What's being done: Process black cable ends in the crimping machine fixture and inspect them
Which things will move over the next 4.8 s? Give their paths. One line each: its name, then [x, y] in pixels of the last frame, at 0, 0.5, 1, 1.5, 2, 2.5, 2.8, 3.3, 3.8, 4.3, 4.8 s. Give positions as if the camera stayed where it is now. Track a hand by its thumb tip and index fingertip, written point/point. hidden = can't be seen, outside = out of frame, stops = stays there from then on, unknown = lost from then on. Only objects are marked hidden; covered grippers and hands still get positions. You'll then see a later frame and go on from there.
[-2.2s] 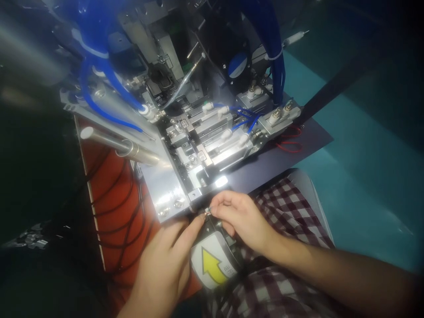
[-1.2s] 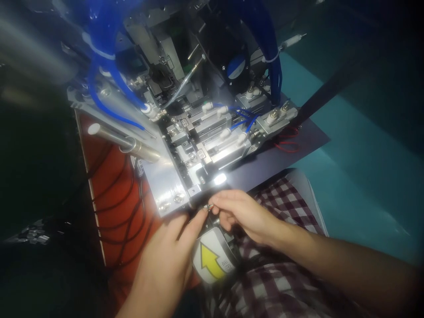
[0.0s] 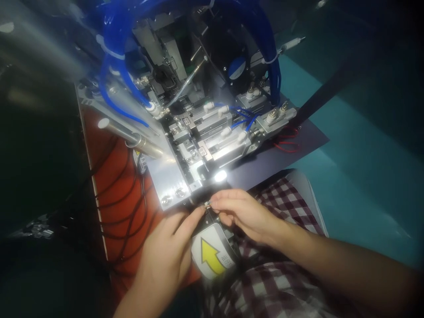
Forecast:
right hand: [212, 205]/[214, 212] [216, 195]/[218, 201] [212, 202]/[213, 209] [210, 204]/[212, 209] [211, 205]/[212, 209] [210, 205]/[212, 209] [209, 208]/[211, 208] [206, 209]/[212, 209] [213, 203]/[213, 206] [205, 200]/[212, 209] [207, 202]/[211, 210]

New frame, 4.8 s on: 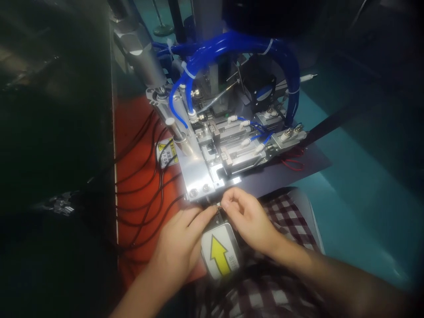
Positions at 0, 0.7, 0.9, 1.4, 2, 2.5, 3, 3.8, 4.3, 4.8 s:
black cable with small metal-tipped wire end: [219, 207] [222, 241] [220, 246] [220, 246] [219, 244] [219, 245] [220, 243] [220, 245] stops
left hand: [197, 224]/[214, 208] [219, 256]/[220, 246] [224, 255]/[220, 251] [220, 246]/[218, 240] [217, 242]/[216, 253] [216, 245]/[213, 248] [220, 248]/[216, 245] [221, 248]/[215, 249] [219, 248]/[215, 251] [218, 247]/[214, 253]
right hand: [222, 201]/[225, 209] [227, 237]/[232, 243] [225, 246]/[229, 255] [226, 247]/[231, 263] [227, 248]/[234, 263] [223, 247]/[231, 261] [228, 240]/[228, 239] [226, 250]/[232, 260] [230, 249]/[224, 248] [234, 250]/[219, 254]

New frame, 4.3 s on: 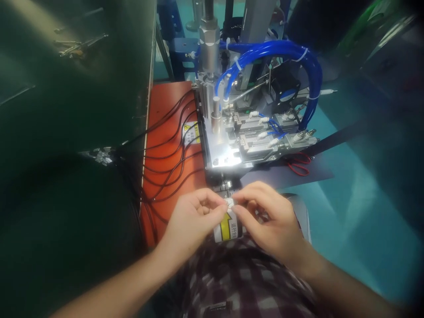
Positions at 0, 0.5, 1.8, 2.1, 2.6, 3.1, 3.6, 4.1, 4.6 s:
right hand: [239, 207]/[235, 204] [241, 210]/[230, 208] [239, 209]/[235, 210] [239, 208]/[234, 207] [238, 209]/[232, 207] [241, 211]/[232, 212] [234, 208]/[237, 211] stops

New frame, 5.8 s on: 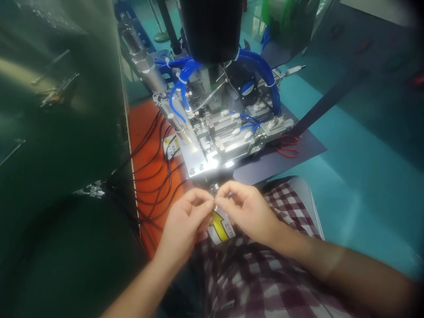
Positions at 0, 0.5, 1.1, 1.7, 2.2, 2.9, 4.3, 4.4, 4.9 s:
black cable with small metal-tipped wire end: [215, 202] [218, 190] [216, 186] stops
left hand: [215, 199]/[211, 205] [219, 190]/[214, 196] [209, 193]/[213, 191] stops
right hand: [216, 201]/[219, 205] [220, 189]/[224, 194] [218, 185]/[221, 191] stops

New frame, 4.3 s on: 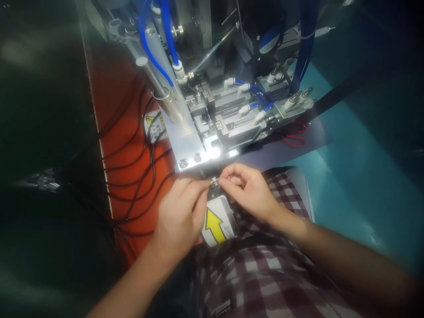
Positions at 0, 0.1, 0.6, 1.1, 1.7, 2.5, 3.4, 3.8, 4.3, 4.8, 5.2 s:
left hand: [204, 190]/[212, 186] [204, 190]/[212, 186] [204, 191]/[212, 187] [204, 192]/[212, 185] [203, 193]/[212, 185] [202, 192]/[211, 184] [198, 193]/[202, 191] stops
right hand: [219, 181]/[222, 183] [218, 182]/[223, 184] [220, 181]/[223, 185] [220, 181]/[224, 185] [220, 181]/[222, 186] [222, 178]/[223, 185] [220, 182]/[207, 174] [217, 182]/[214, 177] [225, 176]/[223, 181] [219, 179]/[216, 180] [223, 178]/[221, 183]

